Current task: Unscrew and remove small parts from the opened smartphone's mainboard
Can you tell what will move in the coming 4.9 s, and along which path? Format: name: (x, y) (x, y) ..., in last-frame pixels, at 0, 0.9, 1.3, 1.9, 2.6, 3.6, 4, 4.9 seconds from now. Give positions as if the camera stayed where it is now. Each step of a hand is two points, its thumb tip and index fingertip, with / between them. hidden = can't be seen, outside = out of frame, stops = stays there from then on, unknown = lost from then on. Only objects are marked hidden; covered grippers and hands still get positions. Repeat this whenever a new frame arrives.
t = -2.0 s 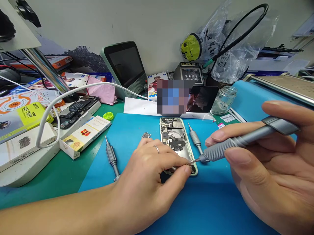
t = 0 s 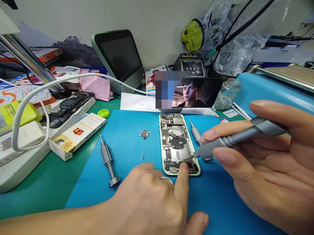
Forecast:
grey precision screwdriver: (235, 138) (209, 144) (208, 145) (201, 145) (197, 148) (204, 150) (222, 147) (229, 128)
left hand: (201, 206)/(186, 166) (195, 198)/(185, 166) (193, 201)/(185, 170) (194, 198)/(184, 176) (193, 201)/(183, 181) (196, 200)/(185, 179) (199, 199)/(185, 173) (214, 211)/(193, 170)
right hand: (207, 149)/(241, 101) (196, 152)/(204, 118) (193, 154)/(200, 121) (191, 156)/(205, 120) (207, 160)/(208, 121) (204, 159)/(205, 130) unknown

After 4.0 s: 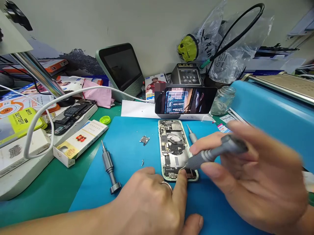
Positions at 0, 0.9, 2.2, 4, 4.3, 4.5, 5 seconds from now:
grey precision screwdriver: (212, 153) (220, 135) (232, 151) hidden hidden hidden hidden
left hand: (196, 204)/(183, 178) (210, 215)/(191, 175) (199, 210)/(189, 175) unknown
right hand: (199, 159)/(219, 119) (210, 138)/(221, 102) (209, 150)/(224, 119) unknown

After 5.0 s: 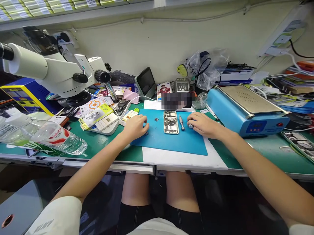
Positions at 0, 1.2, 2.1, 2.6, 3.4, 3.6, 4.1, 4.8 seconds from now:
small metal shield plate: (156, 119) (164, 117) (174, 119) (175, 120) (174, 119) (173, 119) (171, 121) (165, 126)
left hand: (149, 126)/(147, 120) (167, 119)/(167, 115) (173, 118)/(176, 116) (175, 117)/(174, 118) (174, 119)/(173, 121) (174, 118)/(171, 122) (173, 119)/(170, 124) (165, 124)/(164, 121)
right hand: (187, 129)/(183, 122) (181, 123)/(179, 115) (174, 123)/(171, 114) (174, 122)/(170, 118) (174, 120)/(175, 120) (173, 121)/(174, 119) (173, 122)/(171, 120) (167, 125)/(166, 126)

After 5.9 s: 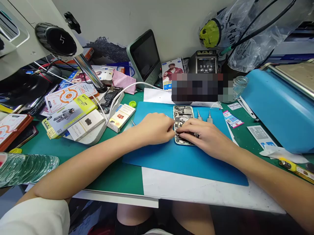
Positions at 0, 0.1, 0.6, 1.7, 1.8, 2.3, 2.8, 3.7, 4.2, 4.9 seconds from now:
small metal shield plate: (178, 133) (178, 132) (178, 132) (180, 131) (182, 132) hidden hidden (198, 137) (194, 137) (190, 134)
left hand: (174, 134)/(171, 127) (175, 139)/(171, 135) (178, 155)/(177, 138) (181, 157)/(179, 137) (183, 157)/(181, 137) (160, 136)/(155, 134) (163, 136)/(159, 127) (207, 137)/(194, 127) (199, 136)/(196, 126) (187, 132)/(188, 135)
right hand: (179, 132)/(175, 134) (180, 133)/(175, 135) (182, 138)/(175, 135) (191, 136)/(183, 132) (190, 135)/(185, 131) (216, 112)/(209, 115) (199, 129)/(197, 122) (197, 138)/(195, 138) (198, 138)/(195, 141) (196, 131)/(194, 136)

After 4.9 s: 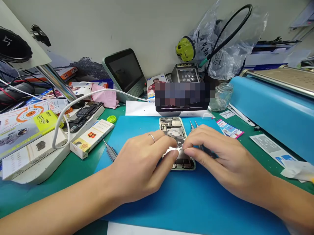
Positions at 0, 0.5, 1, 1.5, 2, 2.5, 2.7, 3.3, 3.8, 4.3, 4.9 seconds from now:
small metal shield plate: (179, 151) (179, 149) (177, 150) (178, 150) (178, 150) (178, 149) (178, 149) (178, 148) (170, 152) (165, 151) (165, 151)
left hand: (173, 149)/(176, 153) (175, 150)/(178, 157) (175, 152)/(175, 162) (176, 151)/(177, 158) (176, 152)/(178, 157) (175, 152)/(177, 157) (174, 152)/(177, 157) (174, 150)/(176, 157) (163, 138)/(161, 146) (160, 148)/(156, 157) (164, 150)/(156, 154)
right hand: (185, 146)/(185, 154) (181, 147)/(182, 157) (180, 151)/(175, 150) (182, 149)/(180, 154) (181, 148)/(181, 153) (178, 148)/(178, 154) (178, 148)/(178, 153) (179, 146)/(177, 150) (177, 152)/(175, 157) (170, 150)/(171, 158) (170, 154)/(170, 159)

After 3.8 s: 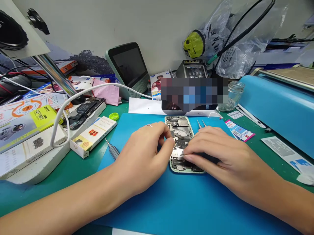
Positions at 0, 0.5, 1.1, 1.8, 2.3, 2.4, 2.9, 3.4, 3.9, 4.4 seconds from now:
small metal shield plate: (179, 153) (173, 153) stops
left hand: (171, 138)/(169, 147) (167, 149)/(163, 158) (171, 151)/(163, 155) stops
right hand: (187, 154)/(185, 160) (179, 152)/(180, 160) (178, 156)/(178, 161) (174, 156)/(176, 160) (175, 156)/(177, 162) (175, 156)/(176, 161) (176, 155)/(177, 159) stops

